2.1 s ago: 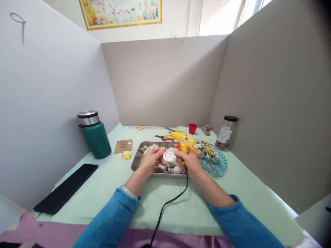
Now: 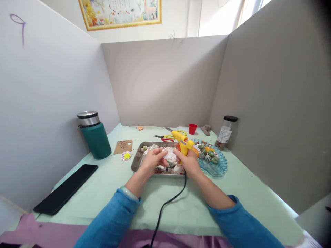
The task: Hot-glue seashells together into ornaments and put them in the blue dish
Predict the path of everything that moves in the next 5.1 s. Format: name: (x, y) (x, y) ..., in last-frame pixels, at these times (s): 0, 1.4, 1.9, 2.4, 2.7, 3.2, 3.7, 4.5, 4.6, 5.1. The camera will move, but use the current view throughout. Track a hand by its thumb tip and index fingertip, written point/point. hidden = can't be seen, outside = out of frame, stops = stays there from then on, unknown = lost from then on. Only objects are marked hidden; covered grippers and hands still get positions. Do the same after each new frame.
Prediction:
yellow hot glue gun: (183, 141) (180, 141) (181, 141) (187, 139) (188, 139) (201, 136) (208, 134) (186, 138) (187, 139) (183, 141)
white and pink seashell ornament: (170, 155) (167, 150) (168, 151) (173, 149) (176, 148) (194, 140) (202, 137) (165, 144) (164, 145) (159, 144)
left hand: (169, 151)/(167, 155) (167, 151)/(164, 150) (169, 151)/(164, 151) (160, 143)/(159, 153) (161, 144)/(161, 153) (164, 147)/(164, 152) (153, 140)/(154, 151) (162, 147)/(166, 143) (159, 148)/(165, 142) (162, 145)/(162, 145)
right hand: (174, 149)/(175, 145) (173, 150)/(174, 147) (173, 151)/(174, 147) (178, 148)/(180, 147) (180, 147)/(182, 149) (194, 142)/(197, 142) (201, 139)/(205, 136) (177, 146)/(178, 143) (178, 146)/(179, 143) (178, 148)/(176, 146)

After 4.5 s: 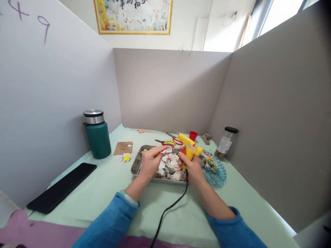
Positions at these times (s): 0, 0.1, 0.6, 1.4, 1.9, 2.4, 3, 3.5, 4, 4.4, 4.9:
yellow hot glue gun: (189, 145) (190, 146) (186, 147) (176, 155) (175, 154) (175, 154) stops
white and pink seashell ornament: (168, 149) (167, 150) (162, 148) (159, 150) (160, 150) (159, 150) (159, 149) (157, 146) (158, 146) (157, 146) (160, 149)
left hand: (165, 152)/(169, 148) (161, 152)/(168, 147) (165, 150)/(164, 150) (163, 150)/(161, 152) (163, 151)/(162, 153) (161, 150)/(162, 150) (161, 150)/(162, 153) (159, 148)/(159, 152) (159, 148)/(159, 151) (158, 148)/(159, 152) (161, 150)/(161, 155)
right hand: (179, 152)/(180, 149) (181, 152)/(181, 149) (180, 154)/(178, 152) (171, 161)/(170, 160) (170, 161)/(169, 161) (171, 161)/(170, 160) stops

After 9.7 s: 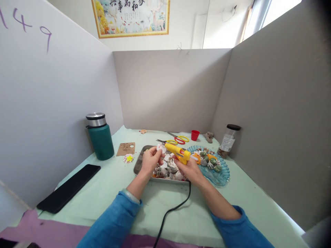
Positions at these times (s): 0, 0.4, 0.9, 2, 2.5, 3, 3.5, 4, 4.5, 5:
yellow hot glue gun: (178, 152) (179, 151) (179, 152) (178, 152) (179, 152) (178, 153) (180, 151) (185, 148) stops
white and pink seashell ornament: (161, 148) (159, 147) (158, 146) (158, 146) (161, 149) (161, 149) (160, 148) (169, 153) (171, 155) (172, 156)
left hand: (163, 149)/(163, 153) (161, 149)/(161, 152) (160, 148)/(160, 152) (160, 148)/(160, 151) (163, 150)/(163, 154) (163, 150)/(163, 154) (162, 150)/(162, 152) (171, 155)/(169, 156) (173, 157)/(171, 158) (174, 157)/(172, 159)
right hand: (175, 160)/(173, 159) (174, 159)/(173, 159) (175, 159)/(174, 159) (175, 160)/(173, 159) (175, 160)/(173, 159) (174, 161)/(172, 159) (175, 158)/(174, 158) (176, 156)/(177, 153) stops

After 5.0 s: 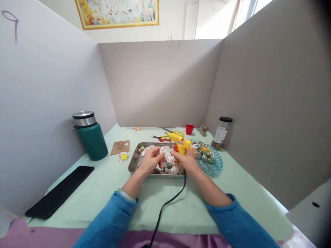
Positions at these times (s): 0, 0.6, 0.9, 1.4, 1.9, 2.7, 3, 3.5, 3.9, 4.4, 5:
yellow hot glue gun: (179, 142) (180, 142) (175, 145) (171, 148) stops
white and pink seashell ornament: (165, 152) (163, 149) (157, 146) (155, 146) (155, 147) (155, 146) (154, 146) (152, 144) (152, 143) (152, 142) (154, 145)
left hand: (168, 153)/(166, 155) (164, 152)/(163, 154) (160, 148)/(158, 150) (159, 147)/(157, 149) (158, 146)/(157, 148) (157, 147)/(157, 148) (157, 147)/(156, 149) (154, 146)/(154, 147) (154, 145)/(154, 147) (154, 145)/(154, 146) (156, 147)/(156, 149)
right hand: (172, 151)/(173, 148) (173, 148)/(173, 148) (170, 151)/(170, 152) (168, 155)/(167, 154) stops

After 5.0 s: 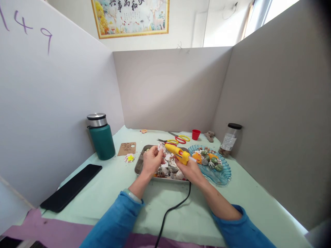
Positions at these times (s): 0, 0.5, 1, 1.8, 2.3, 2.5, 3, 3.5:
yellow hot glue gun: (178, 153) (177, 154) (177, 153) (178, 153) (179, 152) (178, 153) (180, 151) (186, 138)
right hand: (176, 160)/(173, 158) (175, 160)/(173, 158) (175, 160)/(173, 158) (175, 160)/(173, 158) (175, 160)/(173, 158) (175, 160)/(172, 158) (176, 159)/(174, 158) (182, 145)/(181, 145)

